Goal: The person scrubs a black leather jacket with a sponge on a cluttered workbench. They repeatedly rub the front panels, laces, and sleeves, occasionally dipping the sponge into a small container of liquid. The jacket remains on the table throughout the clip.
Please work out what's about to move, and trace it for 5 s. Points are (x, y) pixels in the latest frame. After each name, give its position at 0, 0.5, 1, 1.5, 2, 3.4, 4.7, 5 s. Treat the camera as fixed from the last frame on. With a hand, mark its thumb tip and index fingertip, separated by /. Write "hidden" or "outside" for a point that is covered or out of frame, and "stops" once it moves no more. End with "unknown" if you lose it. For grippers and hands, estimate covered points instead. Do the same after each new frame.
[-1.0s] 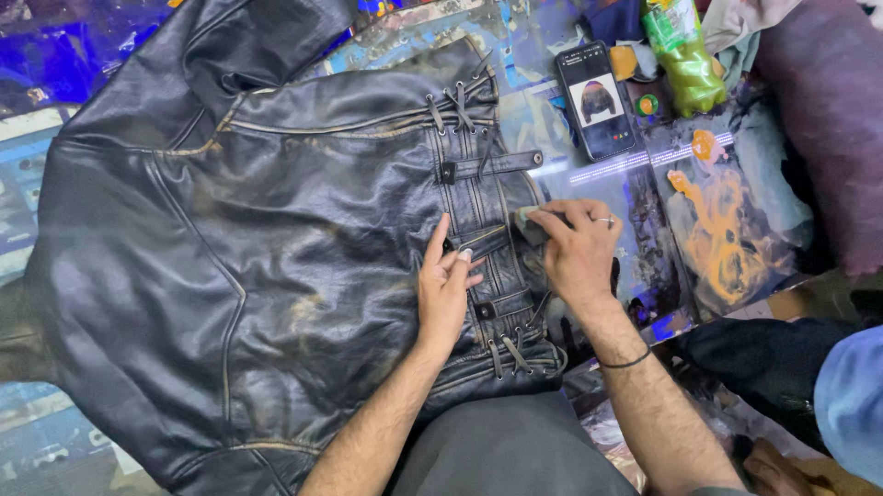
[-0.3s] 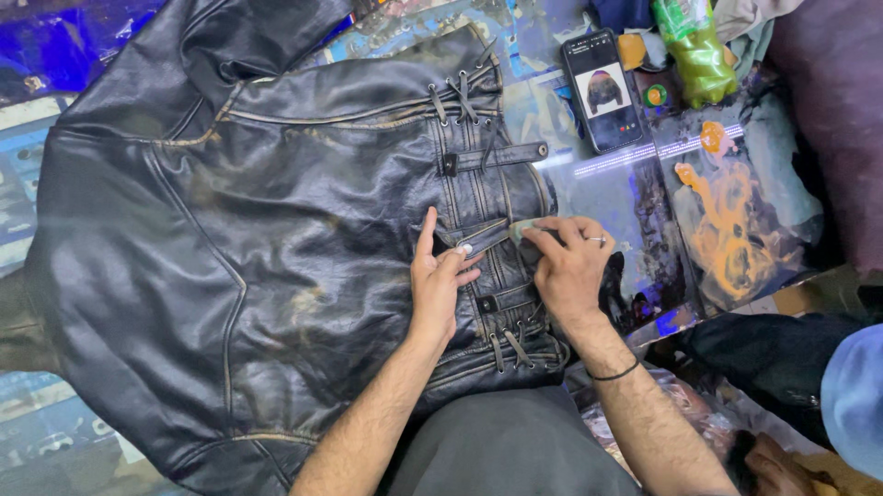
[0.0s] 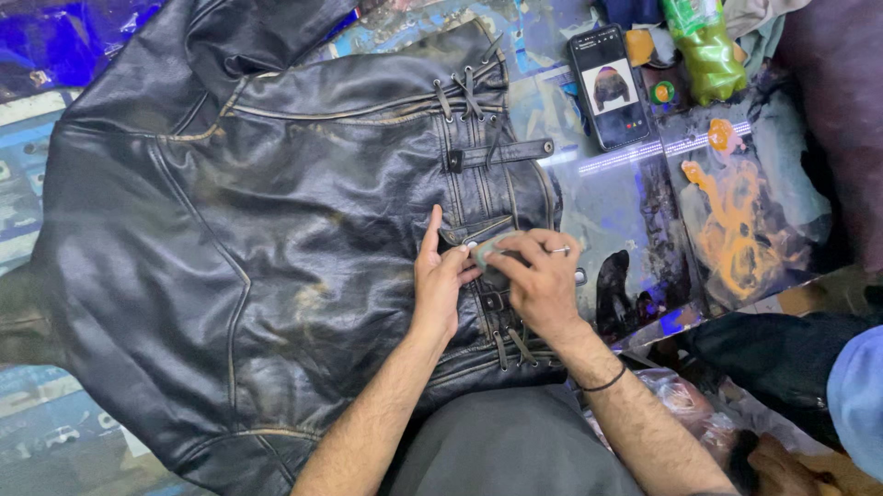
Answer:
grey-green and orange sponge: (488, 256) (477, 252) (489, 272) (516, 240) (518, 236) (583, 227) (543, 217) (538, 216)
black leather jacket strap with snap: (488, 231) (490, 229) (495, 234) (490, 238) (495, 233) (508, 220) (512, 211) (509, 211)
left hand: (464, 249)/(437, 211) (436, 244)/(431, 214) (434, 248)/(433, 215) (485, 260)/(434, 211) (490, 261)/(437, 211) (496, 214)/(501, 206) (520, 200)/(535, 201) (514, 201)/(535, 195)
right hand: (516, 269)/(491, 256) (505, 274)/(484, 248) (511, 292)/(493, 266) (542, 258)/(517, 231) (550, 246)/(526, 229) (593, 227)/(592, 205) (550, 245)/(526, 221) (549, 249)/(526, 220)

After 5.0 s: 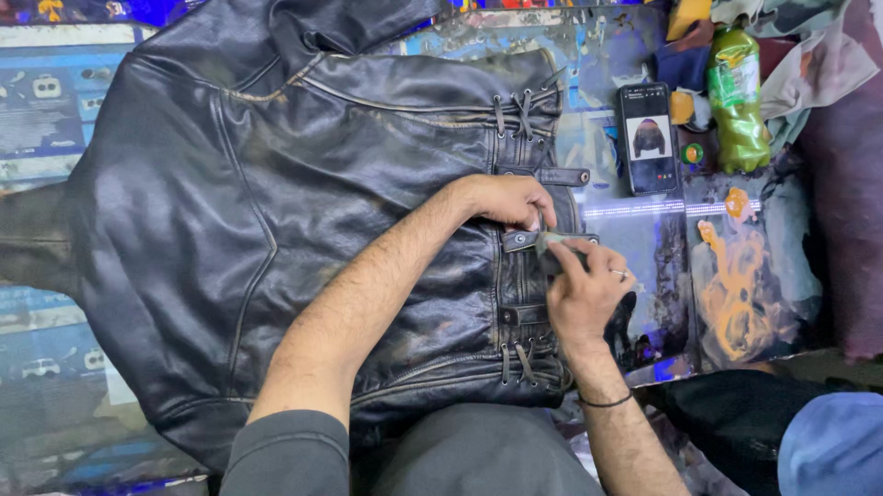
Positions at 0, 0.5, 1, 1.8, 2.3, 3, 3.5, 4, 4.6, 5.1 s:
grey-green and orange sponge: (556, 247) (572, 257) (558, 221) (554, 237) (556, 215) (563, 219) (538, 226) (526, 219) (520, 201) (522, 229)
black leather jacket strap with snap: (521, 240) (523, 238) (520, 242) (545, 237) (557, 236) (569, 234) hidden hidden hidden hidden
left hand: (529, 231)/(548, 229) (531, 227)/(557, 209) (518, 231)/(545, 152) (520, 248)/(535, 244) (531, 241)/(538, 248) (550, 242)/(555, 246) (570, 234)/(575, 232) (576, 238)/(576, 232) (569, 231)/(579, 235) (570, 232)/(581, 230)
right hand: (560, 279)/(545, 248) (570, 255)/(580, 238) (555, 215)/(562, 206) (575, 243)/(559, 224) (573, 227)/(557, 202) (581, 219)/(554, 213) (561, 235)/(538, 215) (536, 230)/(523, 209) (533, 222)/(515, 217) (544, 231)/(520, 220)

